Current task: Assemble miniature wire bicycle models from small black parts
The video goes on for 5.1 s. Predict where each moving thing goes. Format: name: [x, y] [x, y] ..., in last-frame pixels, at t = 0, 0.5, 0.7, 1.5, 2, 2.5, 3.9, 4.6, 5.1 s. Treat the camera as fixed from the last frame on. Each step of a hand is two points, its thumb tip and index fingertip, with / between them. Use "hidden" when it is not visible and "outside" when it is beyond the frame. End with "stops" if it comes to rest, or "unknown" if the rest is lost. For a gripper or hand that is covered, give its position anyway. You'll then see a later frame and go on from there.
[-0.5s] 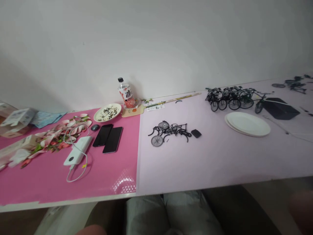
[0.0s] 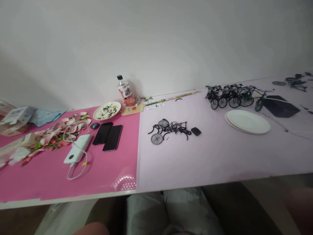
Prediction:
black miniature bicycle frame: [180, 127] [180, 127] [180, 127] [180, 127] [180, 127] [176, 127] [184, 122] [181, 125] [181, 125]

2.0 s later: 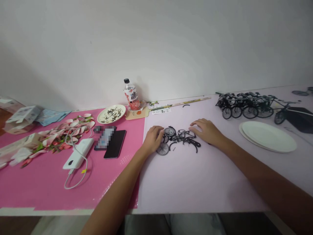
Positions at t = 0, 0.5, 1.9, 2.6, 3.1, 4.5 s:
black miniature bicycle frame: [186, 135] [184, 136] [192, 131] [189, 134] [189, 134] [186, 136]
left hand: [163, 131]/[165, 131] [168, 140]/[169, 133] [159, 135]/[164, 132] [158, 136]/[163, 133] [158, 133]/[163, 132] [158, 128]/[159, 128]
right hand: [189, 129]/[189, 129] [182, 139]/[182, 133] [194, 123]/[198, 122] [195, 124]/[199, 129] [193, 126]/[195, 128] [184, 134]/[186, 135]

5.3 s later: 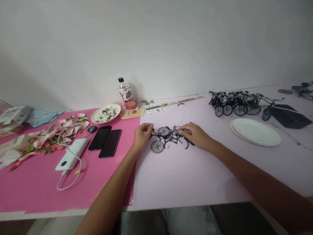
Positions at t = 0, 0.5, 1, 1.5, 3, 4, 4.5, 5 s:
black miniature bicycle frame: [179, 133] [181, 133] [181, 133] [182, 132] [186, 131] stops
left hand: [153, 126]/[153, 126] [152, 125]/[151, 126] [153, 126]/[152, 126] [153, 127]/[153, 127] [157, 137]/[160, 134] [157, 136]/[158, 136] stops
right hand: [178, 131]/[177, 131] [181, 131]/[182, 128] [181, 128]/[182, 128] [184, 124]/[182, 125] [190, 124]/[191, 126] [190, 124]/[190, 125] stops

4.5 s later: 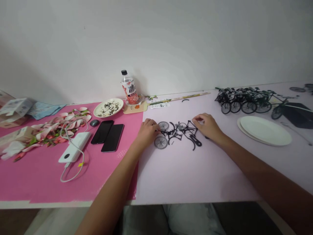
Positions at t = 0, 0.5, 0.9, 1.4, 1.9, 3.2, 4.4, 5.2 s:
miniature spoked bicycle wheel: [163, 126] [163, 126] [163, 126] [163, 126] [163, 126] [163, 127] [173, 129] [176, 132]
left hand: [159, 132]/[160, 132] [158, 130]/[161, 131] [161, 128]/[163, 129] [169, 130]/[170, 132] [167, 130]/[169, 128] [166, 131]/[164, 126] [169, 128]/[174, 123] [176, 135]/[182, 129]
right hand: [193, 121]/[193, 122] [193, 120]/[193, 122] [187, 123]/[186, 125] [178, 135]/[174, 130] [179, 132]/[175, 129] [178, 134]/[177, 132] [187, 123]/[186, 122] [182, 129]/[181, 127]

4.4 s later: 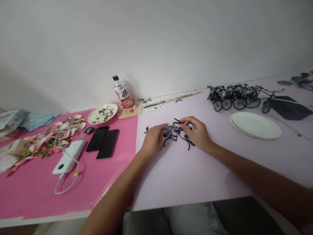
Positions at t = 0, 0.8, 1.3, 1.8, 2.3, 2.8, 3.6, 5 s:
left hand: [163, 131]/[167, 125] [170, 136]/[175, 131] [169, 134]/[173, 129] [169, 134]/[172, 128] [168, 134]/[172, 129] [167, 133]/[170, 128] [167, 133]/[168, 127] [168, 131]/[168, 125]
right hand: [180, 124]/[179, 123] [175, 130]/[175, 128] [175, 130]/[175, 128] [175, 130]/[175, 128] [174, 131]/[173, 129] [173, 133]/[174, 130] [173, 133]/[174, 130] [172, 135]/[174, 132]

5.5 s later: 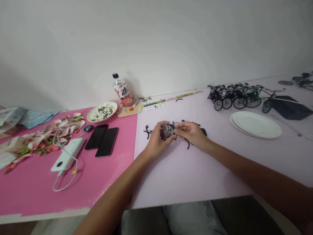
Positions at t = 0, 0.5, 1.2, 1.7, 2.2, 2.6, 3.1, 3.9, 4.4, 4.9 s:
miniature spoked bicycle wheel: [167, 132] [165, 130] [163, 128] [161, 130] [165, 132] [166, 133] [169, 129] [170, 130] [176, 123] [175, 125]
left hand: [176, 136]/[169, 124] [172, 134]/[166, 123] [165, 128]/[164, 120] [169, 129]/[160, 123] [174, 131]/[170, 128] [175, 133]/[171, 132] [177, 138]/[168, 119] [175, 138]/[170, 120] [151, 127]/[157, 123] [145, 132]/[151, 133]
right hand: [173, 130]/[174, 129] [173, 129]/[174, 130] [174, 128]/[173, 127] [171, 133]/[173, 132] [170, 136]/[174, 137] [172, 137]/[174, 139] [172, 131]/[176, 131] [173, 129]/[175, 132] [178, 121]/[183, 120] [177, 122]/[181, 121]

